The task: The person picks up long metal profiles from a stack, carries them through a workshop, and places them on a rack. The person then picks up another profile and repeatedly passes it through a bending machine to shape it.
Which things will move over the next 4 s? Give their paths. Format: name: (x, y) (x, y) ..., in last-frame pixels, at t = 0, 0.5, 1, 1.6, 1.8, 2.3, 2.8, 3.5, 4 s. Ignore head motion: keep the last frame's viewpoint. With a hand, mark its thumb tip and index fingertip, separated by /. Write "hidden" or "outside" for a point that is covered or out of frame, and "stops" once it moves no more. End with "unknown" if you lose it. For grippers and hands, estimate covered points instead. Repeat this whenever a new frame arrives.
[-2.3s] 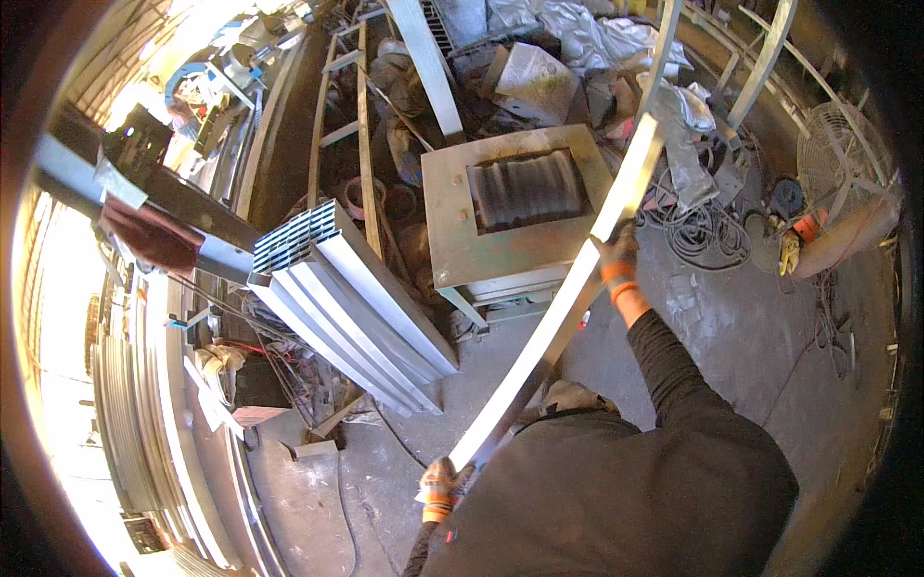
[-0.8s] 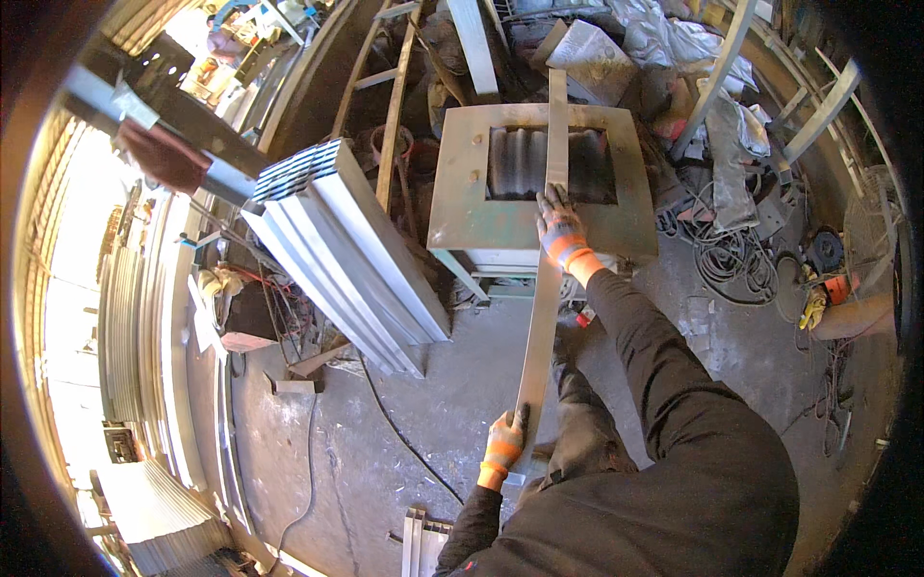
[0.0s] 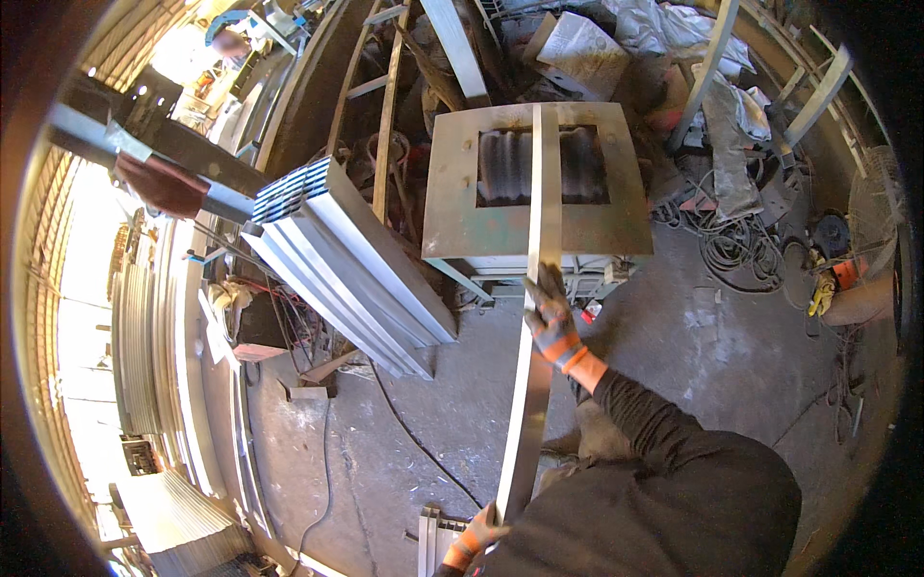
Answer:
long silver rectangular metal tube: (540, 310) (538, 174) (543, 268) (539, 370) (537, 316) (544, 170) (548, 267) (541, 351) (539, 177)
left hand: (516, 519)/(508, 499) (556, 287)/(529, 277) (549, 442)/(521, 427) (505, 550)/(489, 528) (525, 507)/(502, 495) (561, 290)/(532, 279) (555, 446)/(525, 432) (536, 529)/(511, 515) (558, 293)/(527, 282)
right hand: (530, 310)/(524, 278) (516, 119)/(527, 101) (528, 243)/(530, 213) (519, 399)/(518, 372) (533, 299)/(525, 275) (520, 123)/(527, 108) (529, 251)/(522, 231) (536, 352)/(520, 329) (517, 130)/(523, 117)

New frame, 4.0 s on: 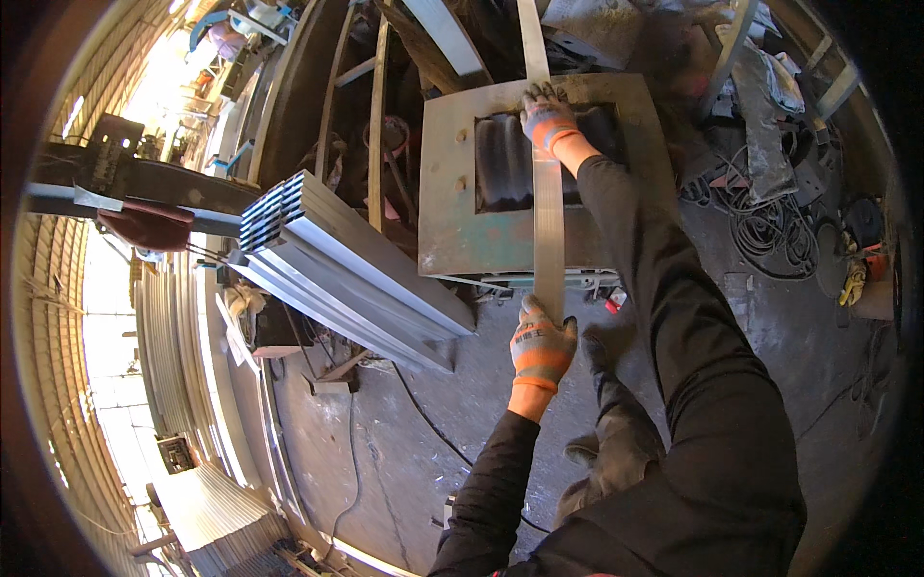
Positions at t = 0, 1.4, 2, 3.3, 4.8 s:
long silver rectangular metal tube: (547, 176) outside (533, 410) (554, 357) (554, 319)
left hand: (572, 322)/(536, 310) outside (512, 544)/(466, 532) (525, 512)/(526, 504) (530, 485)/(530, 475)
right hand: (519, 116)/(525, 98) outside (540, 376)/(550, 344) (539, 285)/(537, 249) (537, 250)/(536, 219)

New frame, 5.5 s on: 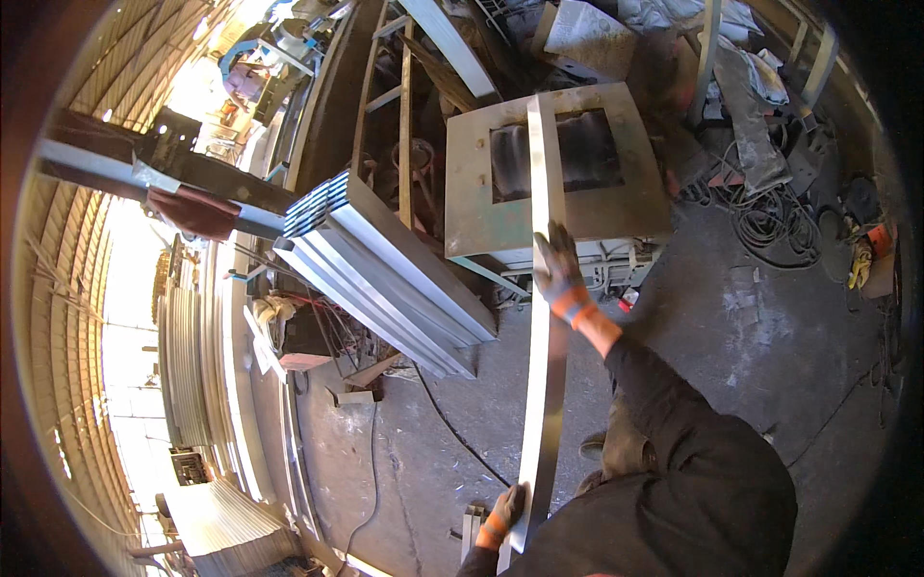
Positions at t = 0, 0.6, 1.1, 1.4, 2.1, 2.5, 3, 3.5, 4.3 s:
long silver rectangular metal tube: (549, 317) (564, 198) (559, 321) (549, 366) (571, 212) (564, 284) (534, 383) (448, 294) (456, 175)
left hand: (520, 487)/(530, 487) (558, 331)/(556, 329) (538, 494)/(538, 487) (524, 541)/(525, 533) (547, 314)/(576, 327) (528, 450)/(557, 457) (502, 565)/(512, 549) (480, 442)/(443, 422) (470, 299)/(438, 279)
right hand: (540, 268)/(537, 229) (537, 128)/(535, 114) (538, 297)/(532, 274) (528, 379)/(517, 349) (541, 127)/(542, 111) (541, 241)/(543, 211) (521, 377)/(515, 344) (520, 344)/(517, 318) (474, 252)/(464, 231)

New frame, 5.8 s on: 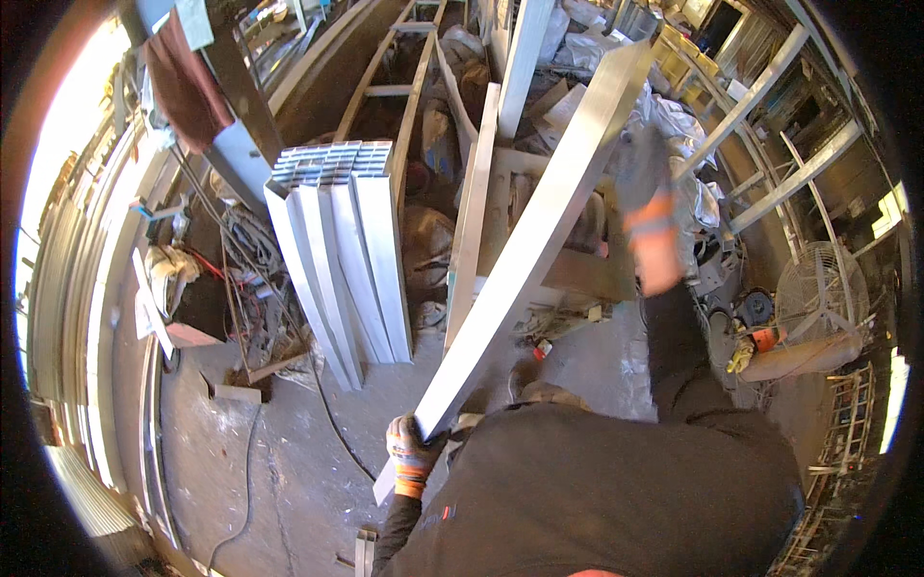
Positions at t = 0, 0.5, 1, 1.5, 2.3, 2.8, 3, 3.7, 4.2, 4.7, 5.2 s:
long silver rectangular metal tube: (528, 254) (571, 260) (564, 216) (566, 264) (544, 344) (574, 232) (573, 252) (538, 393) (569, 247) (574, 263) (536, 388)
left hand: (449, 429)/(416, 412) (503, 425)/(467, 416) (556, 309)/(548, 309) (543, 393)/(533, 392) (514, 537)/(494, 527) (581, 335)/(558, 313) (573, 377)/(548, 354) (520, 568)/(492, 546) (567, 389)/(543, 368) (570, 399)/(544, 381) (522, 556)/(492, 543)
right hand: (606, 144)/(629, 123) (574, 225)/(598, 214) (554, 174)/(557, 158) (555, 233)/(557, 216) (549, 367)/(554, 339) (557, 181)/(562, 168) (563, 212)/(567, 195) (534, 427)/(533, 399) (555, 222)/(558, 204) (561, 236)/(560, 220) (533, 416)/(530, 390)

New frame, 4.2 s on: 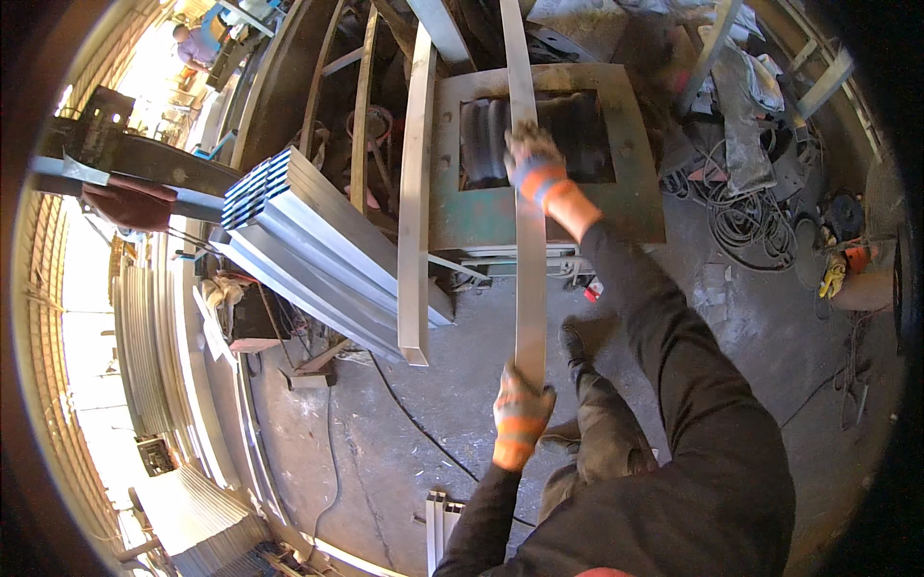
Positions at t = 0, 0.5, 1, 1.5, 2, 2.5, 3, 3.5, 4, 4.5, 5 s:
long silver rectangular metal tube: (528, 190) (545, 210) (518, 383) (524, 311) (540, 171) (527, 331) (479, 464) outside (561, 309) (536, 196) (539, 301)
left hand: (549, 388)/(514, 363) (559, 399)/(523, 376) (517, 555)/(488, 538) (529, 503)/(497, 480) (559, 329)/(526, 312) (522, 520)/(495, 506) outside outside (519, 505)/(484, 489) (553, 374)/(513, 352) (539, 495)/(508, 478)
right hand: (509, 156)/(511, 130) (523, 174)/(520, 151) (498, 426)/(492, 395) (523, 290)/(514, 264) (518, 118)/(518, 100) (504, 356)/(503, 322) (479, 515)/(452, 480) outside (559, 217)/(565, 202) (515, 121)/(519, 98) (518, 254)/(514, 224)

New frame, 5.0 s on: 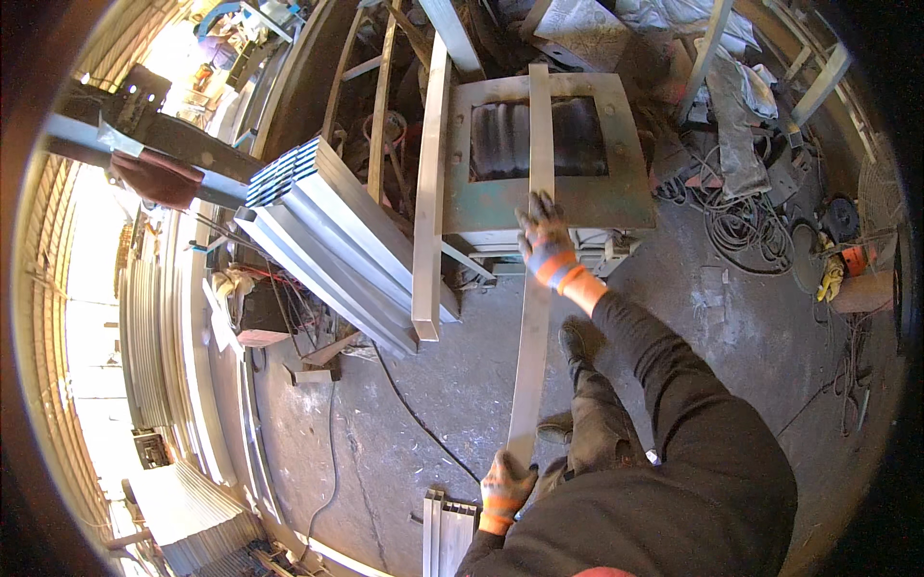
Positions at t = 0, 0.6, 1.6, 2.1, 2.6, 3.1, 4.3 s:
long silver rectangular metal tube: (539, 274) (523, 316) (524, 318) (519, 316) (546, 202) (531, 326) (541, 238)
left hand: (537, 469)/(507, 451) (506, 517)/(483, 497) (492, 495)/(494, 487) (480, 487)/(488, 487) (522, 322)/(551, 328) (493, 483)/(518, 489) (528, 403)/(533, 393)
right hand: (520, 233)/(517, 206) (508, 303)/(505, 266) (505, 303)/(505, 269) (508, 291)/(516, 250) (529, 122)/(532, 101) (513, 301)/(522, 264) (527, 185)/(528, 157)

